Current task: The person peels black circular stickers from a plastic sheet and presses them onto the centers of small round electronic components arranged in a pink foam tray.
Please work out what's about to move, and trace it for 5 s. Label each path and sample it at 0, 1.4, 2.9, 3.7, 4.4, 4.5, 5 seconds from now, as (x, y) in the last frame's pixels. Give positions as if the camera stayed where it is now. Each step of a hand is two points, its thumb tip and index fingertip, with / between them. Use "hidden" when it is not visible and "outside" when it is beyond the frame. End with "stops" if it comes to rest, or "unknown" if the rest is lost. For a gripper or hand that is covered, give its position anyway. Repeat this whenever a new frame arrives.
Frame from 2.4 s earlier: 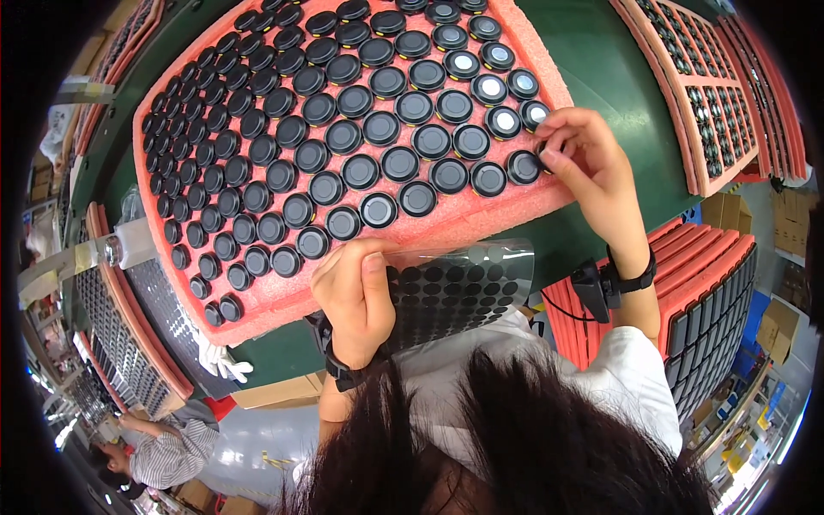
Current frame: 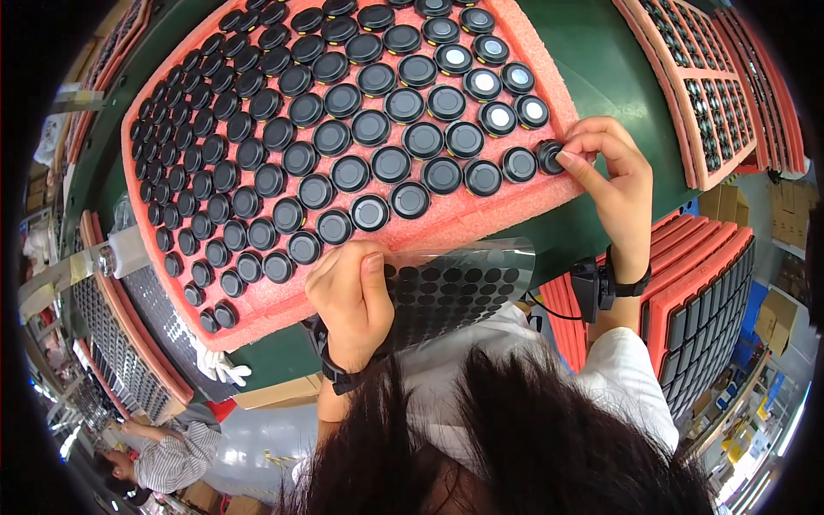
clear plastic sheet of black stickers: (453, 288) (443, 291) (456, 289) (453, 287) (428, 290) stops
black round sticker: hidden (495, 248) (504, 122) stops
left hand: (371, 249)/(379, 260) (376, 245)/(381, 257) (379, 251)/(383, 258) (373, 238)/(382, 246) (396, 241)/(388, 240) (393, 240)/(387, 241) (382, 240)/(378, 249)
right hand: (566, 160)/(571, 153) (498, 257)/(507, 235) (514, 123)/(522, 112) (503, 181)/(505, 132) (447, 243)/(432, 216) (443, 241)/(428, 220) (438, 246)/(431, 224)

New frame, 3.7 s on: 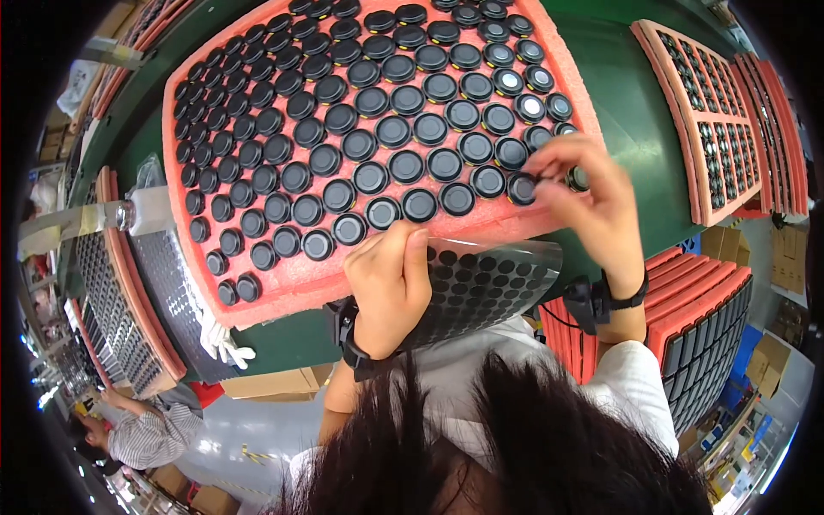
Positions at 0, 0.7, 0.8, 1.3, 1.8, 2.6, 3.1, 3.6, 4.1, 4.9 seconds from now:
clear plastic sheet of black stickers: (479, 287) (456, 287) (458, 288) (458, 291) (453, 292) (449, 289) (451, 289) (453, 288) (453, 287) (462, 279)
left hand: (412, 232)/(416, 242) (433, 238)/(426, 235) (429, 236)/(424, 237) (419, 235)/(413, 243) (442, 256)/(427, 246) (432, 245)/(433, 234) (428, 241)/(430, 233) (434, 242)/(437, 247) (430, 242)/(434, 252) (428, 238)/(429, 247)
right hand: (538, 194)/(544, 152) (479, 246)/(469, 219) (475, 243)/(466, 221) (470, 247)/(466, 227) (475, 250)/(473, 228) (459, 242)/(457, 220) (463, 247)/(461, 224) (485, 251)/(479, 222) (493, 243)/(485, 216) (514, 232)/(521, 205)

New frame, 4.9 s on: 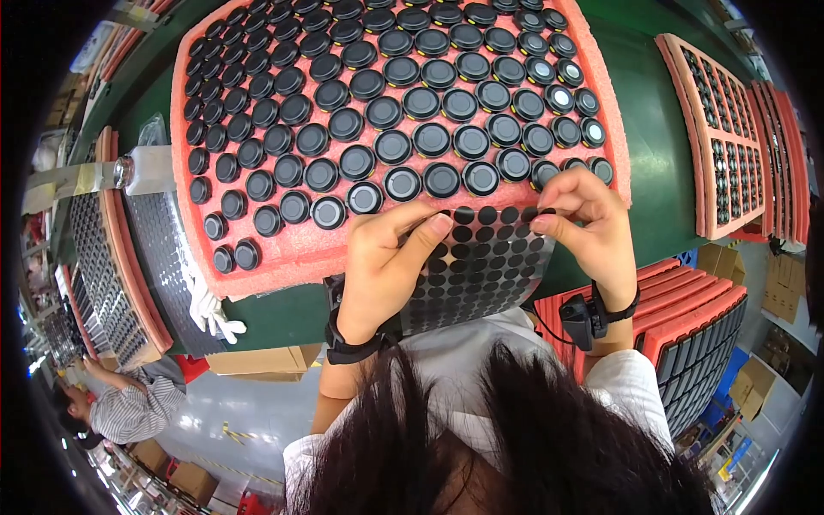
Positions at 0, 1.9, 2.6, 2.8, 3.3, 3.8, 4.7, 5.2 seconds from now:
black round sticker: (546, 214) (537, 57) stops
black round sticker: hidden hidden hidden hidden (458, 221) (582, 58) (558, 58) (557, 55)
left hand: (447, 217)/(446, 227) (443, 244)/(438, 231) (438, 240)/(437, 227) (441, 237)/(438, 224) (439, 231)/(440, 223) (426, 225)/(425, 219) (430, 232)/(425, 224) (426, 226)/(425, 220)
right hand: (532, 222)/(541, 195) (545, 55)/(543, 52) (545, 55)/(547, 41) (553, 97)/(558, 74) (481, 228)/(486, 209) (577, 75)/(582, 70) (563, 59)/(565, 56) (564, 58)/(564, 41)

